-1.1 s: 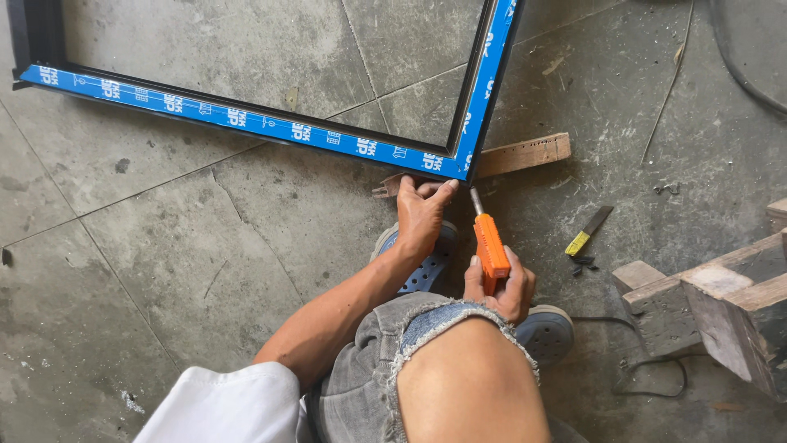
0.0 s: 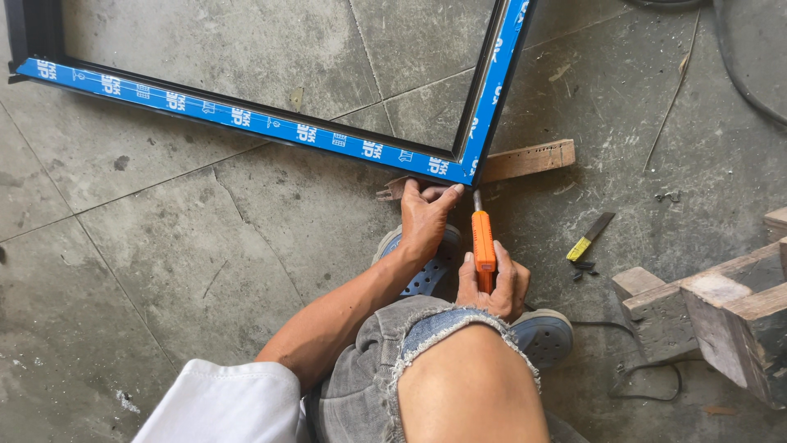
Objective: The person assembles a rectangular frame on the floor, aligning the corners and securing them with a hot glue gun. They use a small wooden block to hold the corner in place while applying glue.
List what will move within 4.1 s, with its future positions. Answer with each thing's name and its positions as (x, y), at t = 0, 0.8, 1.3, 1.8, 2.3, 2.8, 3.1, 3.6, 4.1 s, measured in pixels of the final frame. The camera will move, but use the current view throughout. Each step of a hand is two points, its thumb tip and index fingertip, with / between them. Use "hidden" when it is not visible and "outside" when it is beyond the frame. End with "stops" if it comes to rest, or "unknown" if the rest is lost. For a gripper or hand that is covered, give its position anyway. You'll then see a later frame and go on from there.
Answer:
orange hot glue gun: (483, 242) (484, 244) (484, 243) (482, 242) (481, 243) (522, 258) (532, 261) (544, 262) (569, 267)
left hand: (461, 186)/(437, 179) (461, 187)/(436, 179) (461, 186)/(437, 180) (461, 187)/(438, 179) (463, 186)/(438, 178) (473, 191)/(447, 192) (482, 208)/(456, 192) (500, 240)/(486, 238) (278, 114)/(281, 131)
right hand: (471, 253)/(496, 241) (472, 254)/(496, 243) (473, 254)/(497, 242) (470, 252)/(494, 241) (469, 254)/(494, 242) (502, 266)/(539, 263) (516, 271)/(555, 270) (521, 268)/(554, 272) (571, 275)/(572, 265)

